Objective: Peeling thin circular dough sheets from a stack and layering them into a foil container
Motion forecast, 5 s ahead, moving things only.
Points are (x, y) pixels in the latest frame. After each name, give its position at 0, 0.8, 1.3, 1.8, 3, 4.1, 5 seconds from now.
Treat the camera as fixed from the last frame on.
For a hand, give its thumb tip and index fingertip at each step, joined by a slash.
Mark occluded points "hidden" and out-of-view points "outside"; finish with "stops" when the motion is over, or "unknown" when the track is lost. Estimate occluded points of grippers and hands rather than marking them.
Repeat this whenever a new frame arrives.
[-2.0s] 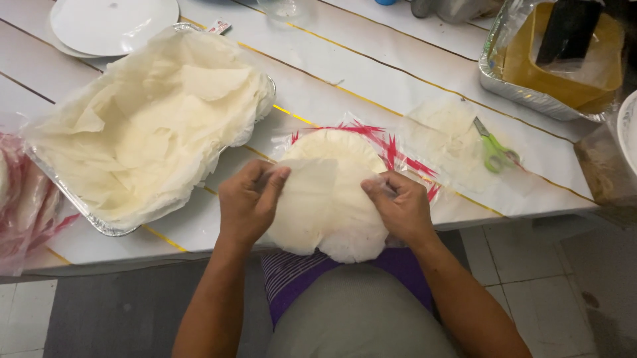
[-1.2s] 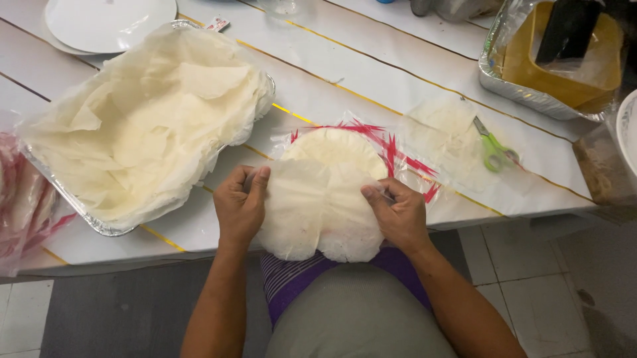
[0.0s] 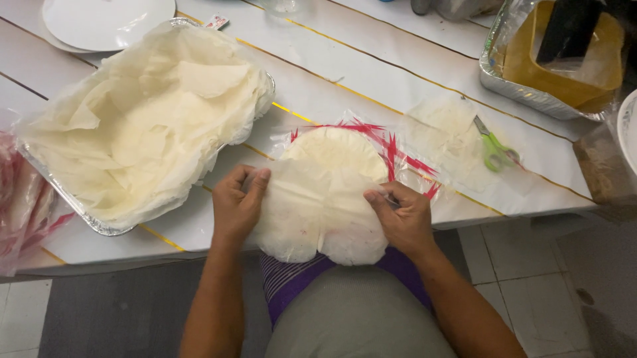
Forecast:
thin round dough sheet: (350, 217) (354, 214) (354, 214) (355, 214) (359, 213) (374, 211) (360, 201)
thin round dough sheet: (290, 209) (292, 210) (292, 211) (290, 209) (277, 204) (276, 202) (271, 205)
left hand: (264, 167)/(265, 181) (278, 166)/(272, 179) (264, 167)/(264, 182) (262, 166)/(261, 181) (239, 165)/(241, 179) (232, 166)/(235, 181) (244, 173)/(244, 182)
right hand: (368, 190)/(371, 198) (376, 190)/(377, 197) (376, 190)/(377, 197) (376, 191)/(378, 197) (389, 185)/(389, 192) (407, 185)/(408, 193) (359, 166)/(358, 168)

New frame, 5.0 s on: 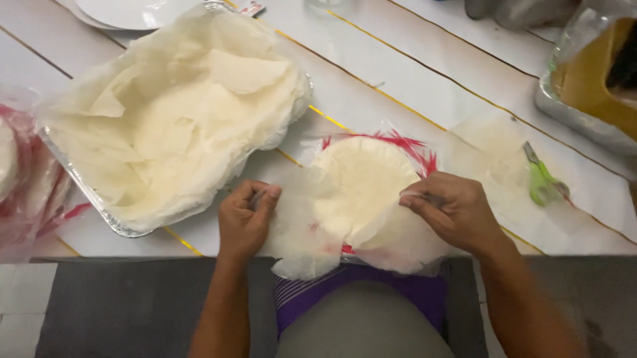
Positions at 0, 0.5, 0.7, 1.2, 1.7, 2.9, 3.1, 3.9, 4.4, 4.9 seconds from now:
thin round dough sheet: (401, 233) (373, 211) (364, 214) (336, 217) (327, 213) (268, 87) (267, 81) stops
thin round dough sheet: (301, 223) (289, 220) (283, 231) (263, 225) (258, 216) (287, 200) stops
left hand: (275, 186)/(273, 194) (272, 190)/(270, 194) (267, 197)/(270, 186) (255, 224)/(271, 197) (248, 199)/(266, 195) (273, 194)/(251, 214) stops
right hand: (404, 195)/(402, 196) (351, 174)/(350, 172) (314, 170)/(318, 169) (265, 175)/(276, 172) (254, 167)/(264, 162) (245, 48)/(240, 33) (249, 31)/(256, 10) (255, 37)/(258, 16) (256, 37)/(248, 32) (262, 89)/(249, 32)

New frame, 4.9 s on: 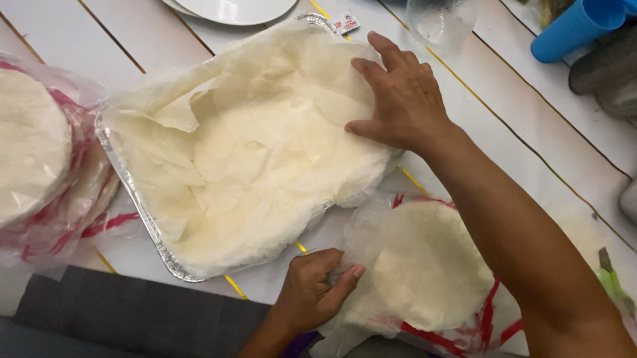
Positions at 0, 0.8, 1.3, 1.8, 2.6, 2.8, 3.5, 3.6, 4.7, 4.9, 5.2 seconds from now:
thin round dough sheet: (373, 276) (372, 279) (370, 279) (366, 300) (273, 195) (264, 199) (255, 206) (257, 208) (231, 269) (241, 221) (260, 240)
left hand: (358, 268)/(323, 283) (358, 269)/(324, 285) (356, 270)/(322, 284) (391, 293)/(360, 294) (289, 134)/(277, 139) (280, 140)/(267, 145) (276, 154)/(257, 147) (282, 153)/(253, 143) (249, 207)/(242, 217) (258, 161)/(252, 171) (251, 194)/(254, 197)
right hand: (353, 131)/(356, 66) (343, 142)/(360, 101) (345, 104)/(361, 81) (366, 81)/(367, 57) (375, 89)/(374, 66) (376, 88)/(373, 66) (378, 89)/(375, 69) (379, 88)/(376, 69) (369, 95)/(374, 75) (370, 96)/(375, 75) (371, 89)/(365, 74)

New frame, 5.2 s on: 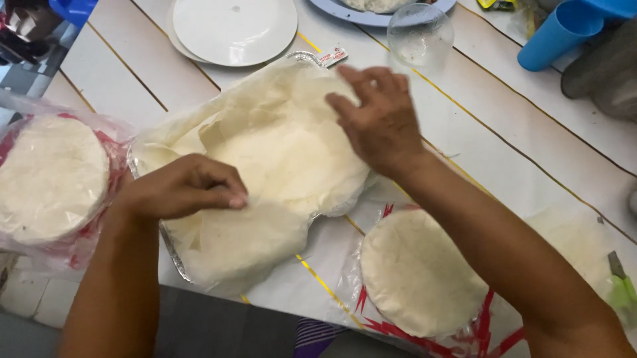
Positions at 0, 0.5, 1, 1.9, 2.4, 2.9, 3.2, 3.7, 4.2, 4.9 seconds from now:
thin round dough sheet: (247, 244) (227, 258) (214, 240) (248, 211) (250, 213) (249, 208) (251, 204) (264, 205) (261, 209) hidden
foil tray lined with dough sheets: (259, 164) (259, 164) (259, 164) (259, 164) (259, 164) (257, 165) (255, 164) (278, 170) stops
left hand: (239, 204)/(243, 207) (189, 234)/(197, 236) (203, 201)/(205, 210) (254, 163)/(259, 163) (266, 204)/(263, 166) (302, 253)/(291, 207) (288, 250)/(289, 210) (279, 251)/(281, 229) (243, 270)/(213, 240) (225, 259)/(178, 234)
right hand: (344, 110)/(333, 99) (293, 199)/(294, 186) (301, 196)/(313, 194) (311, 220)/(310, 205) (317, 200)/(311, 183) (360, 121)/(360, 101) (366, 122)/(364, 99) (392, 157)/(404, 127) (356, 153)/(357, 120) (395, 153)/(393, 121)

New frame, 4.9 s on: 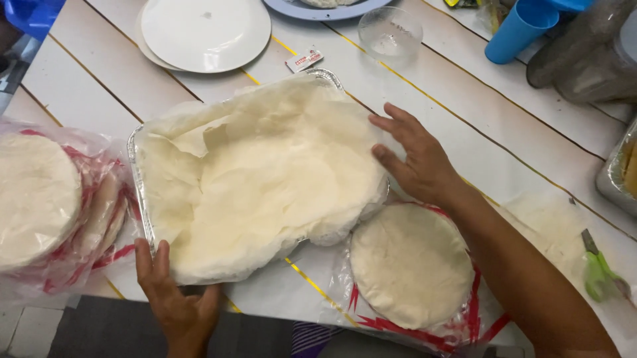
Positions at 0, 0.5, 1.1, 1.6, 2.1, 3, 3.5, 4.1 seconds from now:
foil tray lined with dough sheets: (259, 177) (263, 167) (256, 160) (259, 162) (262, 158) stops
left hand: (212, 268)/(161, 245) (196, 249)/(135, 216) (192, 237)/(132, 211) (190, 238)/(131, 214) (192, 239)/(130, 214) (201, 247)/(139, 228) (306, 308)/(275, 283) (407, 338)/(398, 302)
right hand: (376, 149)/(372, 119) (393, 153)/(380, 138) (382, 190)/(376, 163) (397, 230)/(395, 192) (400, 247)/(402, 202) (463, 286)/(479, 240) (433, 345)/(455, 292) (432, 337)/(445, 310)

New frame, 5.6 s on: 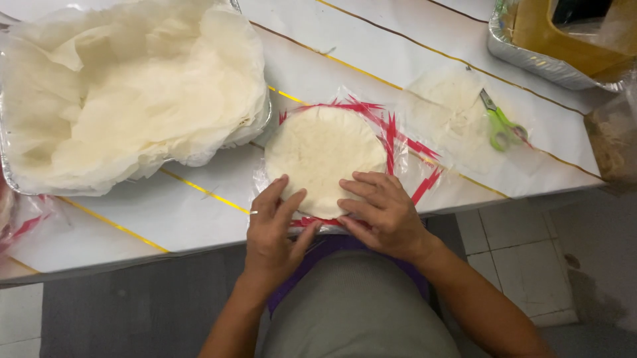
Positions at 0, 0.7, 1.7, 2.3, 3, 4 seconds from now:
stack of dough sheets on red-printed plastic: (325, 162) (324, 160) (344, 169) (343, 171) (343, 171) (359, 176)
left hand: (316, 222)/(303, 192) (308, 212)/(292, 186) (310, 243)/(299, 229) (307, 242)/(296, 215) (315, 243)/(305, 212) (331, 255)/(329, 228)
right hand: (338, 216)/(338, 205) (371, 211)/(383, 189) (414, 215)/(417, 210) (319, 224)/(325, 206) (306, 216)/(314, 201) (338, 227)/(342, 212)

